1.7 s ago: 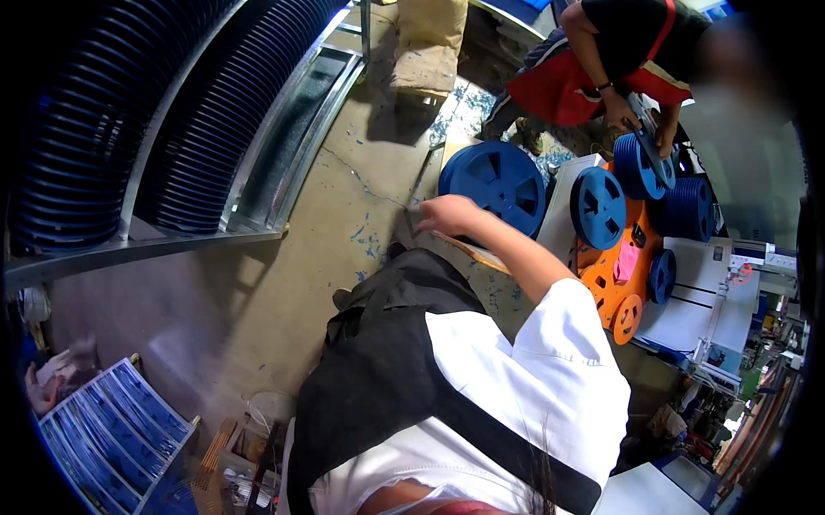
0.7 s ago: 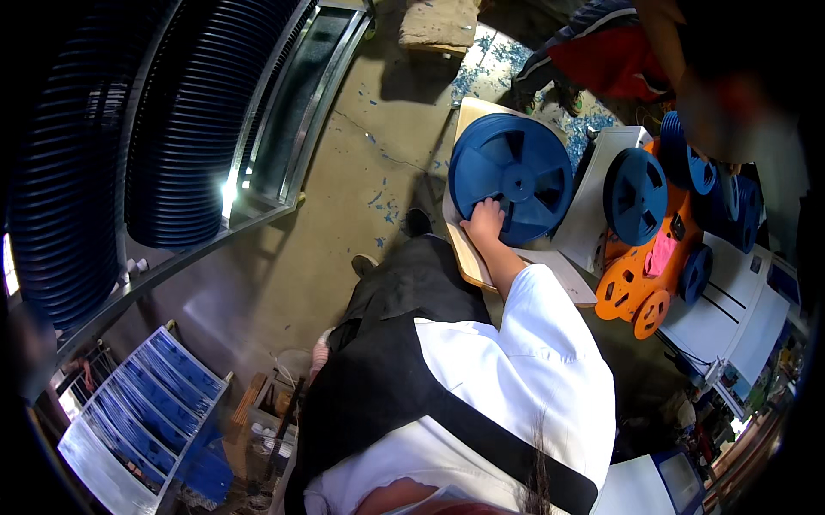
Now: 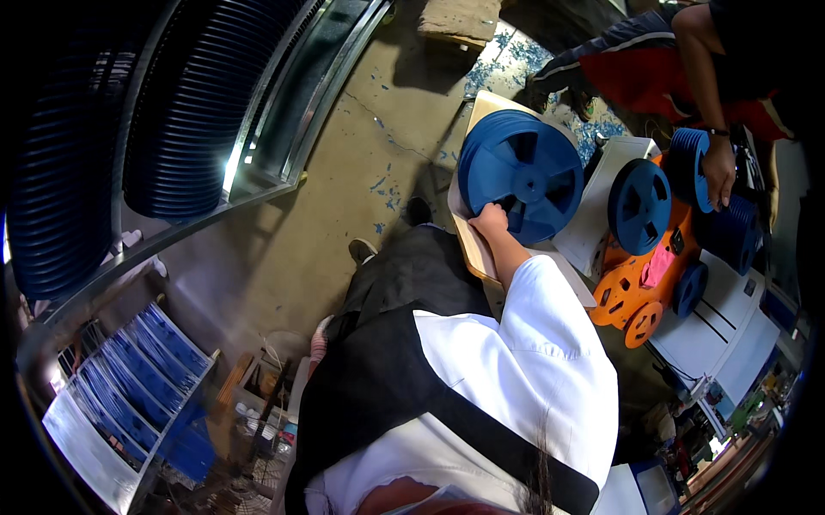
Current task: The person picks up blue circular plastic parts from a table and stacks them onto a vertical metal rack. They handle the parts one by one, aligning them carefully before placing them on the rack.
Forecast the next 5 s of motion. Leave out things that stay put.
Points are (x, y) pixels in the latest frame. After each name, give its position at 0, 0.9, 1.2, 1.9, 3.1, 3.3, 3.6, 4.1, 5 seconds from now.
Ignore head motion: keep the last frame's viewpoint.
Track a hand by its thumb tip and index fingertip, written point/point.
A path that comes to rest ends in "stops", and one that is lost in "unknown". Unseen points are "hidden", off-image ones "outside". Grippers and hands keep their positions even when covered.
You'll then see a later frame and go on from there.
stack of blue plastic reels: (522, 178) (531, 172) (509, 156) (495, 152) (390, 146) (328, 177) (296, 308) (309, 360) (311, 327)
left hand: (330, 323)/(333, 317) (345, 312)/(344, 305) (365, 316)/(364, 311) (371, 315)/(370, 307) (358, 305)/(361, 301) (339, 299)/(340, 293) (294, 319)/(282, 312) (326, 483)/(332, 489) outside
right hand: (470, 222)/(487, 209) (466, 192)/(481, 194) (472, 179)/(479, 179) (472, 167)/(475, 167) (360, 143)/(363, 127) (351, 144)/(349, 144) (280, 271)/(285, 277) (280, 317)/(296, 326) (291, 293)/(298, 303)

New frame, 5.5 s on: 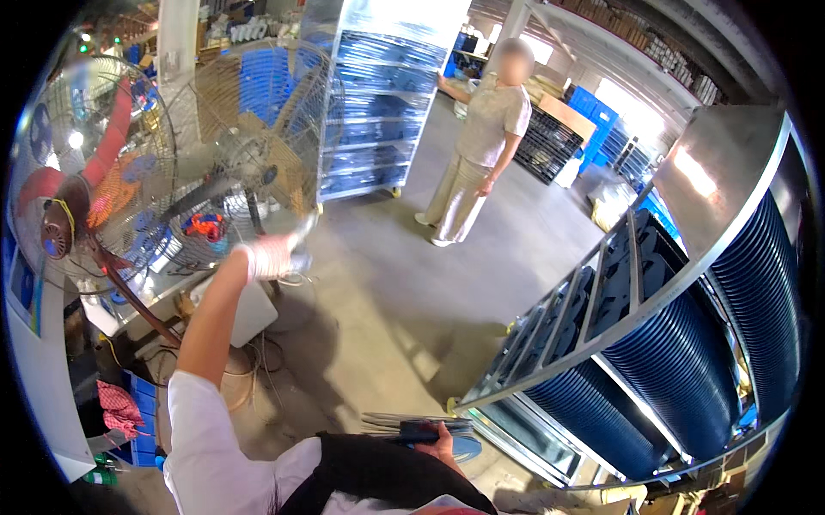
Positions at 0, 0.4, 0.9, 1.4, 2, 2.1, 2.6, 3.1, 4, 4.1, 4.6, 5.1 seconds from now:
stack of blue plastic reels: (420, 430) (427, 438) (464, 430) (477, 419) (432, 404) (425, 400) (410, 403) (413, 412) (406, 408) (405, 407) (392, 403) (371, 402)
left hand: (305, 265)/(310, 215) (372, 310)/(388, 290) (441, 450)/(449, 444) (459, 447)/(466, 454) (440, 434)/(447, 428) (439, 428)/(443, 423) (424, 418)/(424, 417) (406, 415)/(407, 413) (412, 421)/(414, 419) (411, 420)/(413, 417) (406, 418)/(407, 415) (377, 415)/(379, 408)
right hand: (443, 421)/(424, 420) (447, 428)/(435, 427) (447, 443)/(442, 441) (461, 442)/(459, 436) (443, 425)/(441, 422) (436, 429)/(440, 422) (417, 445)/(423, 435) (621, 433)/(629, 432) (449, 482)/(456, 472) (448, 478)/(455, 469) (445, 468)/(451, 453) (357, 359)/(350, 298)

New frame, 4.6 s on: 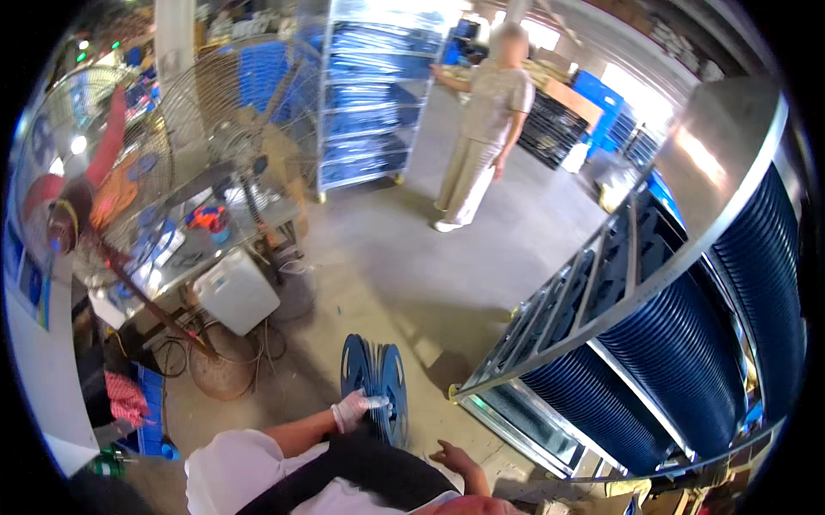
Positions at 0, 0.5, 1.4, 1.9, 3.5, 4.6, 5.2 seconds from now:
stack of blue plastic reels: (374, 386) (350, 385) (369, 376) (353, 376) (297, 398) (341, 400) (412, 396)
blue plastic reel: hidden hidden hidden hidden (435, 413) (512, 393) (509, 454)
left hand: (388, 402)/(389, 398) (357, 398)/(359, 391) (365, 377)/(369, 378) (331, 360)/(338, 363) (280, 383)/(285, 385) (315, 374)/(323, 378) (411, 375)/(409, 379)
right hand: (433, 454)/(439, 438) (321, 338)/(311, 278) (388, 433)/(393, 419) (392, 437)/(396, 411) (496, 422)/(484, 430) (528, 461)/(521, 460) outside/(495, 502)

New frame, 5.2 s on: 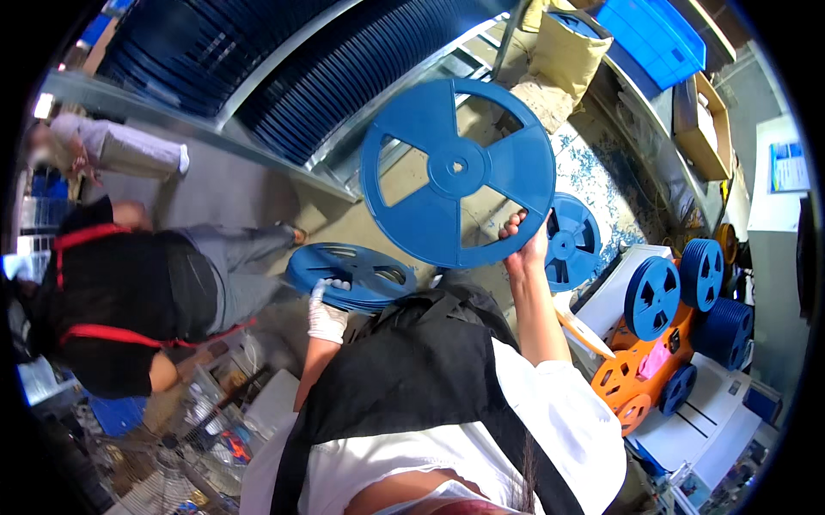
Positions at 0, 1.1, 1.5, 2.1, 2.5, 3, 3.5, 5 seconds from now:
stack of blue plastic reels: (351, 277) (467, 102) (460, 86) (443, 89) (447, 95) (458, 90) (457, 86) (448, 89)
blue plastic reel: (458, 171) (509, 89) (486, 54) (485, 43) (492, 44) (484, 46) (483, 52) (486, 40)
left hand: (324, 278)/(329, 280) (457, 104)/(453, 109) (441, 89)/(440, 95) (425, 98)/(426, 98) (436, 97)/(430, 97) (453, 89)/(446, 93) (454, 81)/(448, 87) (439, 96)/(431, 97)
right hand: (551, 207)/(525, 213) (529, 103)/(520, 110) (504, 62)/(497, 66) (501, 47)/(495, 48) (507, 46)/(499, 48) (513, 57)/(500, 62) (507, 61)/(496, 68) (504, 59)/(503, 62)

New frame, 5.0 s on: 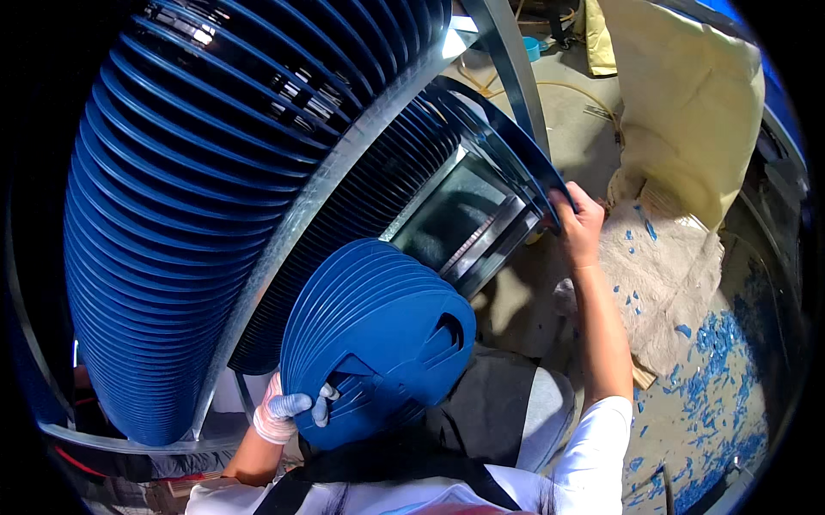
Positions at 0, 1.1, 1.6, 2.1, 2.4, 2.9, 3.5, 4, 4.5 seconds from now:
stack of blue plastic reels: (376, 342) (366, 352) (367, 352) (364, 353) (365, 353) (366, 354) (356, 352) (352, 349) (398, 343)
blue plastic reel: (496, 148) (449, 157) (486, 156) (457, 168) (451, 168) (464, 145) (461, 148) (481, 168) (481, 168)
left hand: (306, 405)/(326, 377) (301, 408)/(320, 391) (302, 409)/(321, 395) (299, 408)/(318, 395) (299, 406)/(319, 394) (300, 410)/(319, 393) (298, 411)/(319, 396) (318, 365)/(339, 358) (307, 326)/(340, 325)
right hand: (552, 189)/(551, 199) (491, 181)/(502, 185) (528, 192)/(533, 196) (498, 203)/(507, 205) (482, 204)/(492, 205) (497, 152)/(507, 153) (501, 146)/(487, 125) (447, 371)/(452, 346) (445, 441)/(451, 411)

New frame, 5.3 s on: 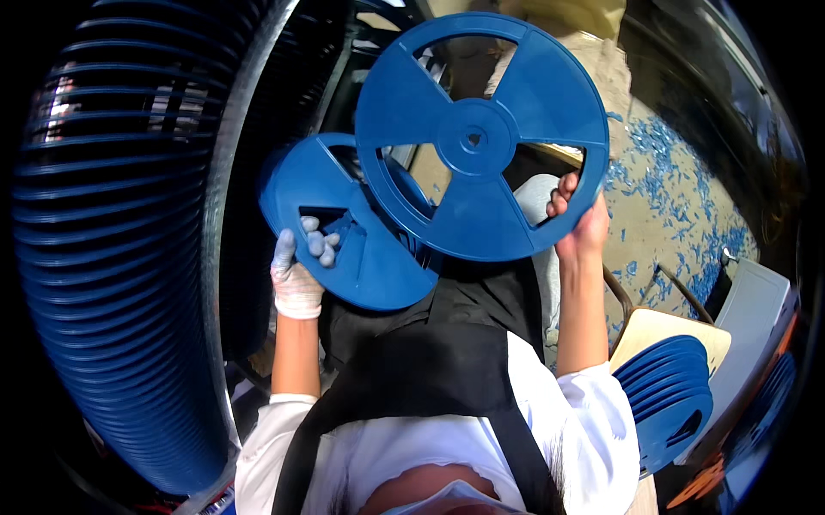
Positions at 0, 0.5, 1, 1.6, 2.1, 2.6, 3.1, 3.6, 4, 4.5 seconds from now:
stack of blue plastic reels: (348, 221) (348, 222) (345, 219) (342, 218) (340, 218) (344, 215) (368, 205) (364, 216) (345, 234) (341, 225)
blue plastic reel: (481, 136) (482, 113) (411, 26) (375, 6) (369, 18) (373, 22) hidden hidden hidden hidden
blue plastic reel: hidden hidden hidden hidden hidden hidden (374, 205) (381, 210) (409, 217) (465, 117)
left hand: (283, 231)/(313, 221) (280, 241)/(309, 230) (281, 245)/(309, 233) (280, 250)/(308, 238) (283, 250)/(308, 238) (288, 243)/(314, 232) (276, 236)/(308, 229) (271, 223)/(301, 218) (263, 217)/(308, 218) (279, 240)/(314, 238)
right hand: (594, 176)/(570, 184) (585, 151)/(572, 155) (488, 42)/(476, 55) (394, 7)/(396, 10) (412, 18)/(411, 3) (414, 71)/(416, 57) (455, 276)/(444, 237) (473, 265)/(462, 248) (516, 242)/(506, 237) (558, 156)/(547, 156)

